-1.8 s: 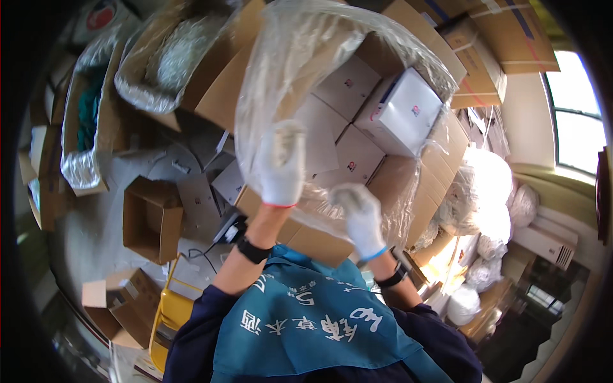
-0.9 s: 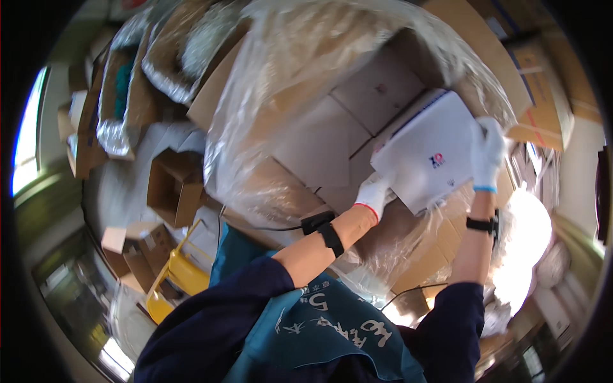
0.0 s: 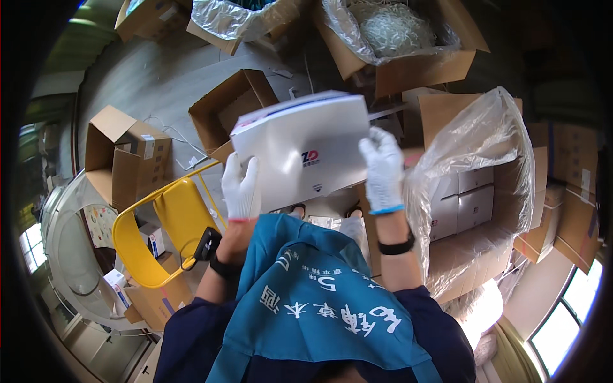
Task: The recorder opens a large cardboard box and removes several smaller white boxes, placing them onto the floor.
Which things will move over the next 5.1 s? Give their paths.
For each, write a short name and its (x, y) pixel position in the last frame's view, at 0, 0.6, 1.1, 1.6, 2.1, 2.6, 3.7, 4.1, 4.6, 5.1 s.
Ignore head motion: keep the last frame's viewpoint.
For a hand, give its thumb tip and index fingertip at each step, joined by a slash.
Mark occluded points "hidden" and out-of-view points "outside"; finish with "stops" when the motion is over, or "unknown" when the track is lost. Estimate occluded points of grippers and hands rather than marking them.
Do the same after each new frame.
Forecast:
white gift box with logo: (305, 153) (320, 96) (331, 95) (331, 95) (331, 95) (331, 95) (331, 95) (331, 95) (331, 95) hidden
white gift box with logo: (450, 184) (450, 184) (450, 184) (426, 171) (421, 172) (414, 172) (506, 236) (528, 237) (273, 130) (332, 98)
left hand: (254, 160)/(255, 155) (299, 81)/(287, 69) (371, 140)/(374, 134) (419, 185)/(406, 181) (404, 178)/(398, 182) (407, 177)/(402, 182) (492, 244)/(489, 247) (488, 330)/(490, 308) (243, 170)/(248, 169) (340, 147)/(343, 146)
right hand: (364, 140)/(368, 129) (345, 121)/(344, 122) (412, 221)/(417, 216) (445, 194)/(450, 188) (445, 182)/(451, 175) (460, 196)/(458, 195) (493, 258)/(492, 250) (496, 231)/(491, 221) (312, 129)/(319, 135) (326, 127)/(330, 122)

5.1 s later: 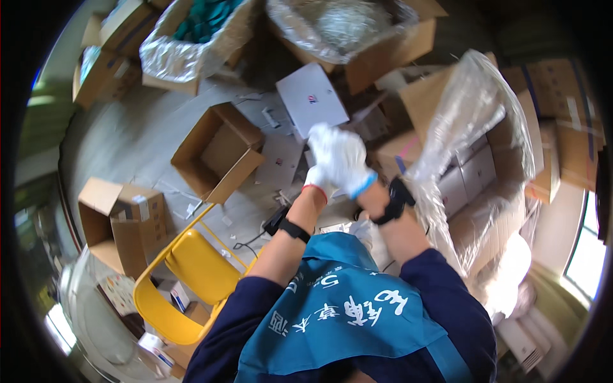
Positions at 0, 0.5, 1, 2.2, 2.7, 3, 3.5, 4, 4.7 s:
white gift box with logo: (452, 191) (452, 191) (436, 194) (435, 176) (432, 173) (430, 173) (449, 177) (516, 207) (296, 104)
left hand: (335, 158)/(336, 155) (471, 159)/(470, 158) (421, 189)/(414, 175) (425, 191)/(427, 174) (417, 196)/(419, 166) (417, 198)/(421, 169) (460, 194)/(453, 172) (463, 184)/(452, 158) (286, 133)/(287, 131)
right hand: (318, 145)/(320, 138) (456, 208)/(451, 206) (436, 207)/(434, 215) (446, 190)/(447, 197) (446, 174)/(444, 186) (446, 181)/(442, 187) (470, 202)/(468, 201) (554, 239)/(551, 230) (340, 109)/(343, 108)

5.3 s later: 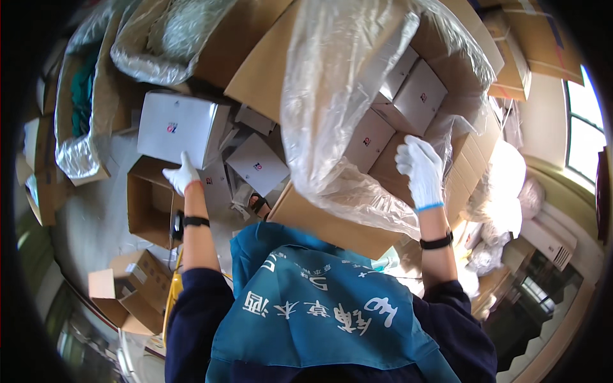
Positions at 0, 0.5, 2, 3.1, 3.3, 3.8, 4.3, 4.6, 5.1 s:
white gift box with logo: (397, 74) (383, 63) (413, 114) (115, 207) (146, 139) (155, 118) (161, 117) (153, 128) (159, 128)
left hand: (183, 153)/(165, 169) (405, 120)/(394, 95) (354, 140)/(339, 136) (155, 188)/(168, 175) (168, 169)/(181, 164) (176, 141)/(161, 155) (172, 137)/(173, 154) (155, 157)/(151, 171) (404, 95)/(394, 75)
right hand: (413, 143)/(408, 140) (387, 90)/(393, 89) (438, 116)/(432, 120) (130, 299)/(131, 278) (127, 174)/(131, 147) (168, 95)/(176, 70) (385, 131)/(380, 126) (406, 114)/(405, 114) (406, 109)/(408, 116)

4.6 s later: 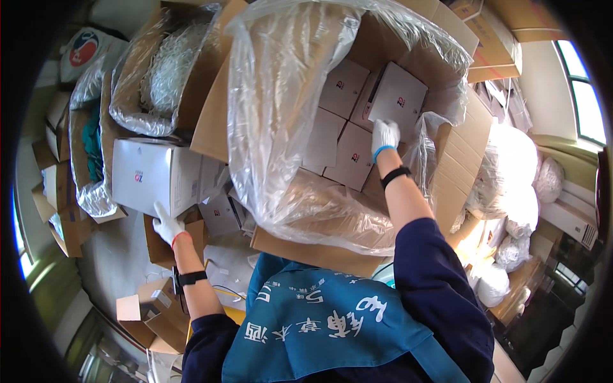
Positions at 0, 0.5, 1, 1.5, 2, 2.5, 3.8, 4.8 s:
white gift box with logo: (397, 99) (392, 99) (395, 101) (343, 86) (377, 117) (404, 182) (253, 197) hidden
left hand: (156, 201)/(157, 211) (362, 106)/(350, 88) (362, 120)/(354, 116) (341, 119)/(341, 126) (401, 142)/(407, 139) (256, 298)/(244, 282) (256, 210)/(245, 207) (277, 180)/(275, 155)
right hand: (382, 122)/(383, 122) (388, 115)/(392, 122) (408, 88)/(414, 94) (372, 77)/(375, 81) (406, 95)/(410, 98) (491, 240)/(504, 210) (269, 252)/(266, 243) (335, 141)/(336, 140)

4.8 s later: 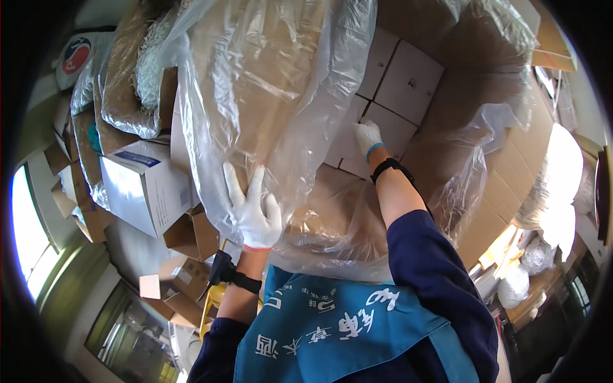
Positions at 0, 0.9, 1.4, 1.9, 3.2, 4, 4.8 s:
white gift box with logo: (345, 134) (345, 133) (345, 133) (349, 133) (349, 121) (419, 219) (236, 288)
left hand: (265, 198)/(259, 169) (261, 202)/(256, 174) (261, 202)/(258, 174) (261, 202)/(260, 174) (264, 194)/(261, 169) (274, 192)/(271, 175) (221, 276)/(231, 261)
right hand: (356, 126)/(358, 122) (331, 142)/(335, 147) (343, 144)/(345, 147) (346, 144)/(349, 145) (369, 148)/(375, 146) (520, 302)/(530, 304) (257, 285)/(259, 284)

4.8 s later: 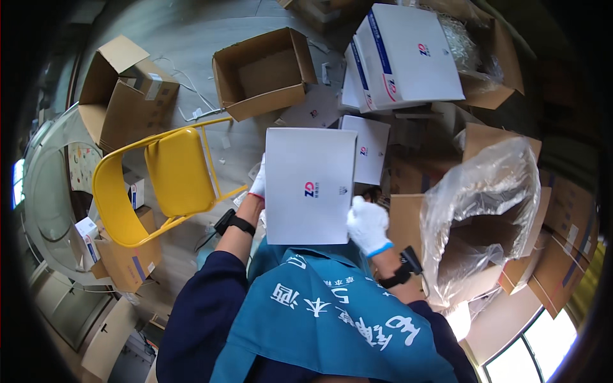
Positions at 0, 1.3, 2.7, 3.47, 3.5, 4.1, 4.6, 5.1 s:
white gift box with logo: (309, 187) (316, 121) stops
white gift box with logo: hidden hidden (423, 194) (473, 210) (451, 203) (366, 161) (388, 142) (373, 136)
left hand: (271, 152)/(288, 154) (476, 185)/(488, 167) (436, 168)/(452, 143) (395, 180)/(402, 175) (371, 171)/(383, 172) (317, 139)/(323, 147) (356, 146)/(340, 136) (394, 158)/(396, 149)
right hand: (354, 210)/(358, 211) (464, 242)/(469, 234) (434, 223)/(431, 223) (482, 291)/(485, 283) (471, 283)/(473, 275) (368, 202)/(373, 196) (393, 221)/(390, 207) (444, 245)/(446, 236)

